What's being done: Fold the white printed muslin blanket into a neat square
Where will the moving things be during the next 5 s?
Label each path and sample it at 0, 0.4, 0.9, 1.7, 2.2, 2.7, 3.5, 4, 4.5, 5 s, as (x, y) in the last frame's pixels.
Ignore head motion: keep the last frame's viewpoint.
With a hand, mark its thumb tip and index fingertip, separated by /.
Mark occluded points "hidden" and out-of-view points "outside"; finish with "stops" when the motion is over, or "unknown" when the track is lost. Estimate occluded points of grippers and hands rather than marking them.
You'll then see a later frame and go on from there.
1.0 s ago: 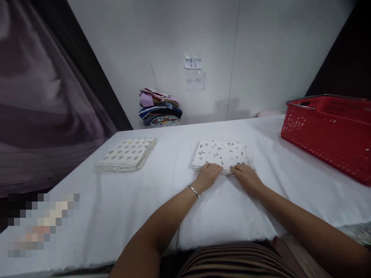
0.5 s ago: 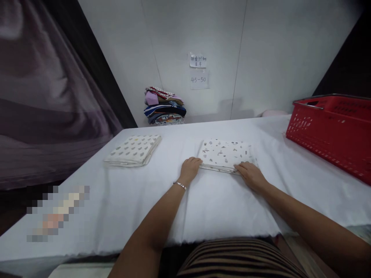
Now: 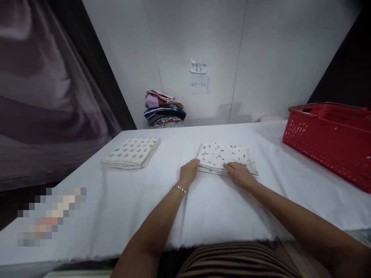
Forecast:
left hand: (196, 166)/(200, 162) (198, 164)/(196, 168) (200, 168)/(201, 167) (198, 169)/(198, 172) (198, 167)/(199, 169) (198, 167)/(200, 168) (198, 167)/(199, 166) stops
right hand: (229, 171)/(224, 167) (216, 167)/(210, 164) (213, 166)/(208, 162) (210, 167)/(209, 166) (207, 167)/(208, 169) (245, 176)/(239, 171) (260, 176)/(258, 178) (258, 179)/(255, 176) (257, 175)/(253, 171) (253, 180)/(250, 170)

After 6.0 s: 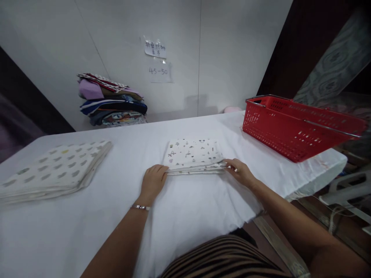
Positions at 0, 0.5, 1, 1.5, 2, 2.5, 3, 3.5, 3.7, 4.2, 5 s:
right hand: (227, 169)/(222, 162) (227, 172)/(224, 169) (228, 172)/(226, 172) (228, 175)/(227, 173) (223, 170)/(227, 175) (224, 171)/(225, 174) (226, 171)/(230, 173) (226, 169)/(227, 173) (226, 165)/(226, 171) (225, 167)/(227, 170) (227, 168)/(225, 163)

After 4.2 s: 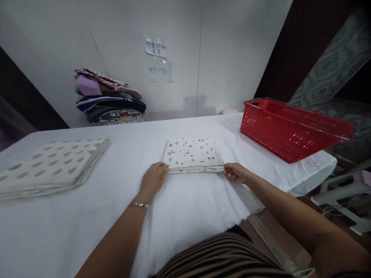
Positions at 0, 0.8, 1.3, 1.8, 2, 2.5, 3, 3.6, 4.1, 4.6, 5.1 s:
white printed muslin blanket: (193, 154) (193, 154) (191, 156) (192, 157) (193, 156) (200, 161) (202, 161) (203, 161) (204, 161) (185, 150) (184, 148)
left hand: (166, 170)/(170, 167) (166, 171)/(170, 167) (164, 171)/(169, 167) (162, 165)/(163, 168) (165, 165)/(161, 164) (175, 169)/(171, 170) (194, 168)/(189, 160) (180, 157)/(178, 153) (174, 152)/(171, 149) (159, 141)/(153, 137) (169, 160)/(170, 157)
right hand: (224, 166)/(226, 169) (226, 167)/(224, 163) (224, 171)/(218, 170) (216, 165)/(211, 161) (207, 172)/(202, 162) (221, 169)/(214, 161) (207, 150)/(207, 143) (212, 142)/(214, 139) (212, 145)/(217, 144) (196, 137)/(201, 138) (210, 143)/(208, 143)

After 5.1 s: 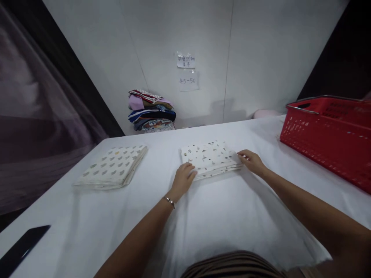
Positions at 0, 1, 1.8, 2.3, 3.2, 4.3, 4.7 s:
left hand: (195, 171)/(195, 167) (195, 178)/(197, 172) (195, 178)/(197, 173) (195, 178)/(197, 173) (196, 179)/(198, 173) (195, 179)/(196, 169) (189, 179)/(195, 169)
right hand: (240, 156)/(237, 155) (241, 159)/(244, 165) (241, 160)/(244, 167) (240, 160)/(243, 165) (237, 159)/(242, 163) (237, 161)/(242, 168) (237, 162)/(243, 168)

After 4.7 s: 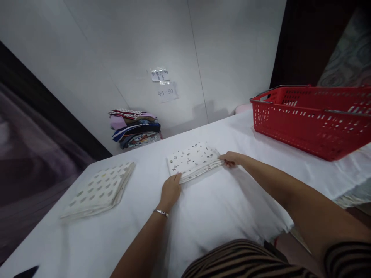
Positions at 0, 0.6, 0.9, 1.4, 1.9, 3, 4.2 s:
white printed muslin blanket: (194, 161) (196, 166) (194, 167) (194, 169) (194, 169) (194, 169) (193, 165)
left hand: (176, 185)/(180, 174) (183, 187)/(181, 180) (186, 175)/(179, 169) (184, 163)/(176, 158) unknown
right hand: (218, 159)/(224, 163) (221, 160)/(226, 162) (205, 166)/(205, 155) (199, 156)/(201, 148) (194, 156)/(196, 148) (188, 162)/(188, 155) (214, 169)/(210, 169)

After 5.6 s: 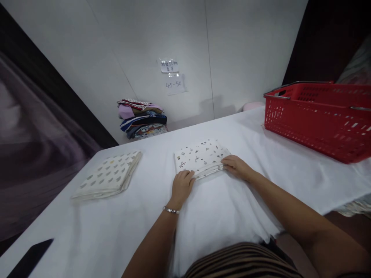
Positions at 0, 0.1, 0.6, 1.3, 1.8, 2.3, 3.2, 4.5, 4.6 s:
left hand: (194, 178)/(196, 173) (194, 177)/(195, 173) (195, 179)/(195, 171) (194, 175)/(194, 171) (193, 174)/(192, 171) (195, 177)/(194, 172) (196, 173)/(197, 168) (186, 181)/(192, 171) (190, 179)/(191, 170)

